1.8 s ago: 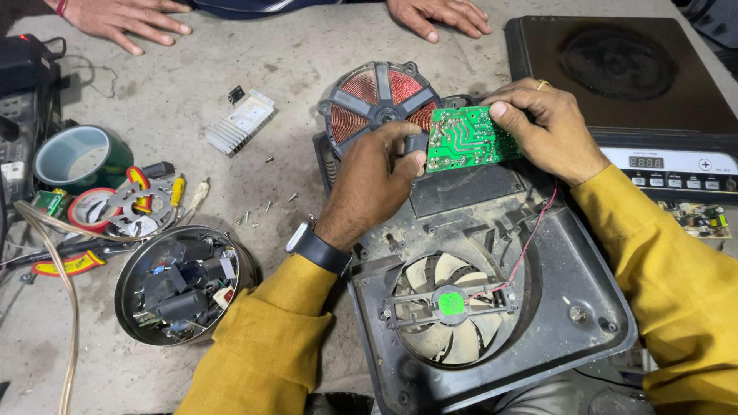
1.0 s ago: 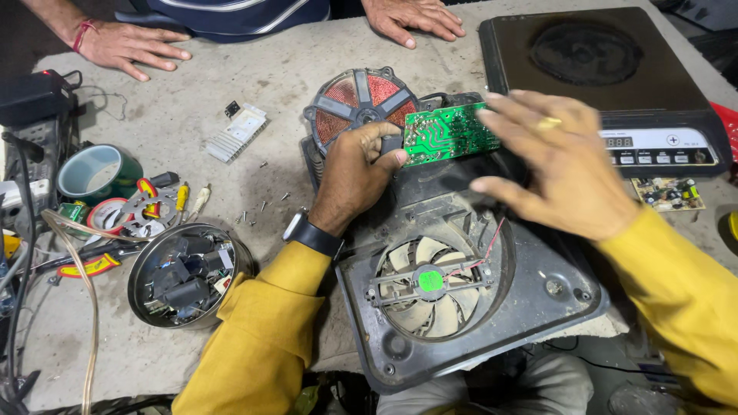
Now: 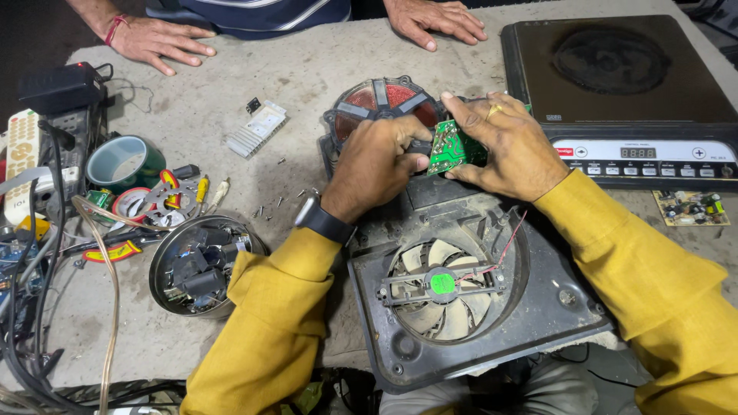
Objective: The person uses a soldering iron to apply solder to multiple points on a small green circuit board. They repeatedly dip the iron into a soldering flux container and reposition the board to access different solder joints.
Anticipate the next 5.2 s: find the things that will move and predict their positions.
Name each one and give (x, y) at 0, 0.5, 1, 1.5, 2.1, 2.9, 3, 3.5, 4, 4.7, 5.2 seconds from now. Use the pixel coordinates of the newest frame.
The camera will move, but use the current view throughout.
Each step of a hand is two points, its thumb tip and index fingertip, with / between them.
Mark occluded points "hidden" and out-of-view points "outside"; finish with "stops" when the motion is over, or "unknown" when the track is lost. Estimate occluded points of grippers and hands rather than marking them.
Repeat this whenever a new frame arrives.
green circuit board: (458, 145) (457, 144) (462, 144) (463, 148) (461, 147) (459, 149) (460, 148) (464, 145) (470, 141) (520, 121) (529, 115)
grey block capacitor: (420, 148) (423, 143) (434, 146) (430, 150) (427, 153) (424, 157) (427, 154) (430, 154) (440, 151) (496, 116) (506, 70)
left hand: (433, 165)/(434, 139) (430, 163)/(431, 135) (432, 159)/(435, 132) (442, 179)/(435, 163) (439, 177)/(433, 167) (435, 171)/(431, 148) (435, 171)/(433, 149) (435, 174)/(436, 141) (435, 166)/(451, 127) (496, 162)/(501, 100) (526, 86)/(498, 101)
right hand: (450, 178)/(443, 94) (451, 177)/(449, 94) (454, 180)/(454, 95) (453, 183)/(450, 98) (449, 181)/(448, 97) (451, 183)/(449, 100) (451, 183)/(452, 98) (456, 182)/(459, 97) (460, 178)/(470, 86) (509, 167)/(521, 72) (548, 121)/(517, 86)

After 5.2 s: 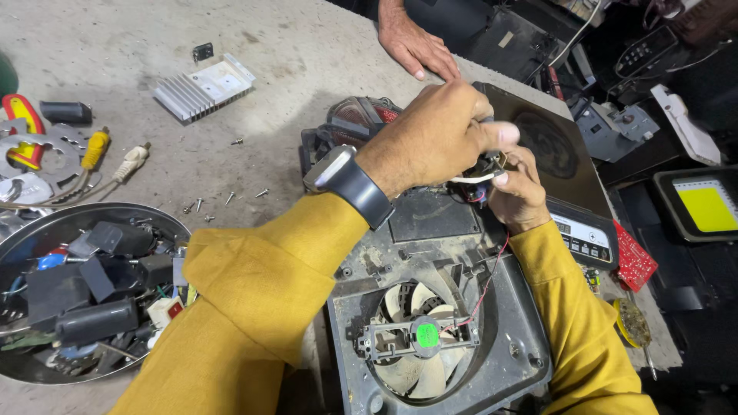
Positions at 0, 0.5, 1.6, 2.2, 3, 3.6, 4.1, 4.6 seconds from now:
green circuit board: (490, 169) (494, 156) (488, 160) (487, 155) (475, 158) (435, 151) (428, 151) (427, 159)
grey block capacitor: (489, 123) (488, 107) (483, 105) (480, 101) (466, 111) (400, 144) (393, 137) (382, 139)
left hand: (503, 145)/(472, 148) (504, 126)/(476, 129) (499, 120)/(479, 95) (496, 119)/(477, 101) (471, 137)/(461, 130) (398, 159)/(401, 127) (402, 145)/(399, 131) (391, 150)/(388, 133)
right hand: (502, 179)/(477, 138) (508, 160)/(481, 133) (499, 155)/(474, 133) (496, 154)/(471, 133) (475, 171)/(462, 131) (416, 193)/(430, 126) (412, 196)/(427, 126) unknown

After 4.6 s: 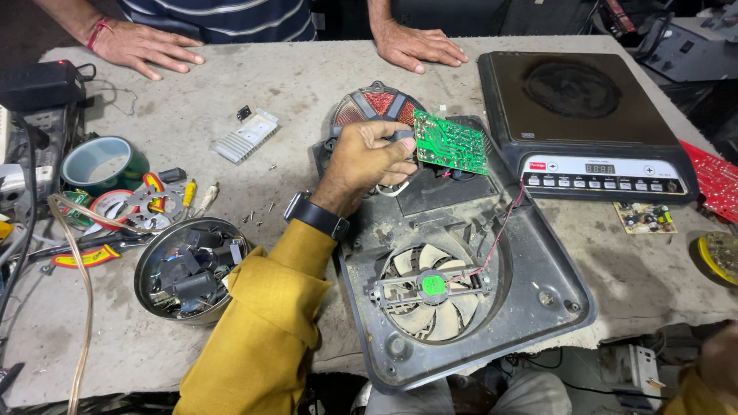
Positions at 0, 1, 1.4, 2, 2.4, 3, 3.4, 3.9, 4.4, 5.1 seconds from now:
green circuit board: (450, 143) (426, 152) (417, 150) (451, 151) (456, 150) stops
grey-handled soldering iron: hidden outside outside (648, 221) (537, 189) (536, 181) (533, 170) (532, 165) stops
grey block capacitor: (404, 137) (372, 149) (363, 151) (401, 152) (408, 152) stops
left hand: (411, 144)/(410, 131) (378, 158)/(380, 147) (369, 162)/(370, 151) (413, 160)/(414, 157) (418, 161)/(416, 149) (422, 161)/(420, 150) (423, 160)/(417, 149) (422, 160)/(419, 150) (422, 160)/(421, 152) (424, 162)/(424, 154)

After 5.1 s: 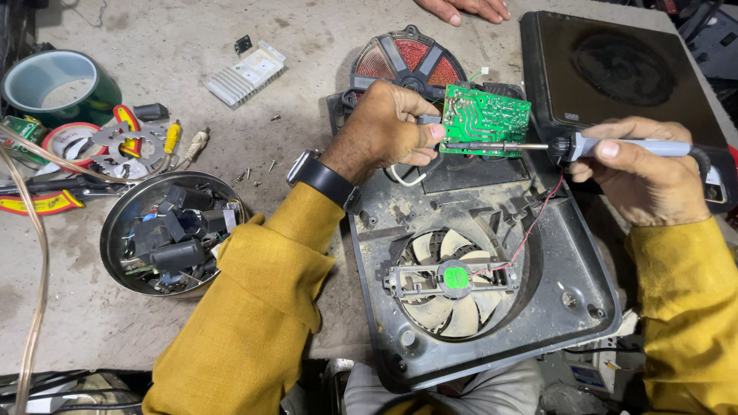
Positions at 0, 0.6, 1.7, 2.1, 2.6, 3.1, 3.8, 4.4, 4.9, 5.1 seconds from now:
grey-handled soldering iron: (564, 146) (565, 141) (570, 134) (573, 132) (563, 139) (566, 151) (562, 153) stops
grey block capacitor: (429, 121) (431, 123) (442, 130) (445, 129) (439, 129) (440, 130) (438, 129) (438, 131) stops
right hand: (607, 151)/(596, 146) (601, 153)/(596, 138) (607, 132)/(591, 128) (609, 129)/(590, 127) (604, 131)/(579, 135) (607, 149)/(587, 154) (603, 153)/(581, 155) (602, 158)/(585, 164) (597, 156)/(582, 161) (596, 158)/(578, 157)

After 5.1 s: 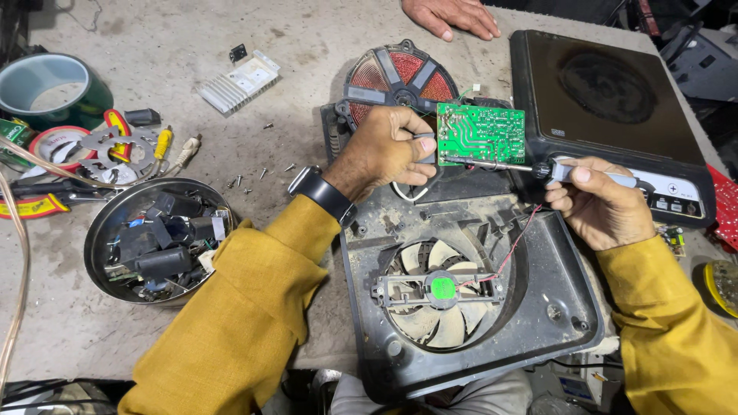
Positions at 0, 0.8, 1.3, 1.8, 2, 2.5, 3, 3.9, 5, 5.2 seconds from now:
green circuit board: (481, 135) (481, 135) (482, 135) (482, 137) (483, 137) (484, 138) (490, 137) (497, 136) (496, 141) (503, 142)
grey-handled soldering iron: (547, 171) (551, 158) (553, 165) (552, 178) (551, 179) (553, 180) (562, 182) (575, 191) (568, 213) (577, 220)
grey block capacitor: (426, 145) (425, 139) (426, 141) (424, 142) (424, 142) (424, 142) (429, 140) (441, 139) (441, 147) (452, 148)
left hand: (432, 141)/(432, 139) (442, 152)/(435, 144) (442, 153)/(433, 145) (439, 155)/(433, 145) (438, 156)/(432, 146) (438, 156)/(433, 146) (435, 153)/(429, 137) (450, 152)/(448, 136) (444, 162)/(445, 140) (457, 166)/(462, 144)
right hand: (582, 172)/(565, 171) (583, 173)/(574, 155) (578, 186)/(578, 171) (563, 206)/(578, 182) (564, 205)/(577, 182) (566, 205)/(578, 174) (574, 209)/(589, 178) (594, 217)/(612, 194) (577, 239)/(597, 214) (590, 252)/(612, 231)

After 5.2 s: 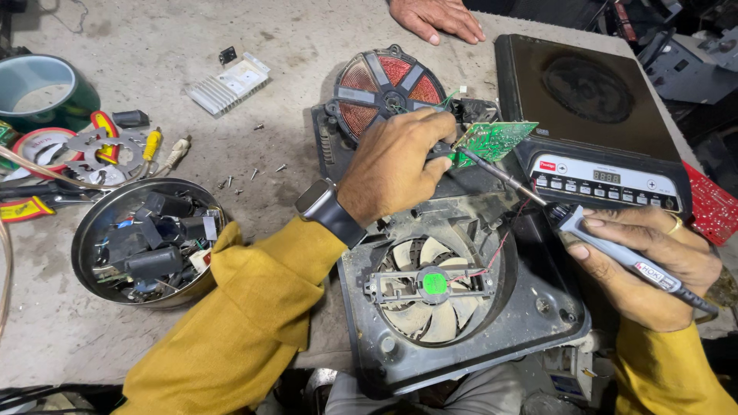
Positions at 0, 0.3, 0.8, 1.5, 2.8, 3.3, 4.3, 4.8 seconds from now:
green circuit board: (490, 142) (511, 162) (512, 177) (516, 178) (518, 178) (513, 162) (516, 153) (487, 137)
grey-handled soldering iron: (563, 217) (682, 295) (711, 266) (639, 219) (636, 245) (639, 195) (632, 200) (530, 100)
grey block capacitor: (441, 149) (477, 168) (479, 193) (484, 193) (491, 195) hidden hidden hidden
left hand: (446, 166)/(451, 144) (455, 192)/(480, 169) (443, 221)/(465, 207) (456, 218)/(475, 216) (461, 233)/(472, 219) (468, 194)/(474, 180) (470, 194)/(473, 183) (445, 165)/(458, 148)
right hand: (576, 248)/(596, 227) (666, 316)/(685, 297) (728, 311)/(722, 309) (680, 237)/(683, 212) (682, 271)/(670, 237) (705, 210)/(678, 198) (710, 202)/(667, 194) (489, 159)/(520, 115)

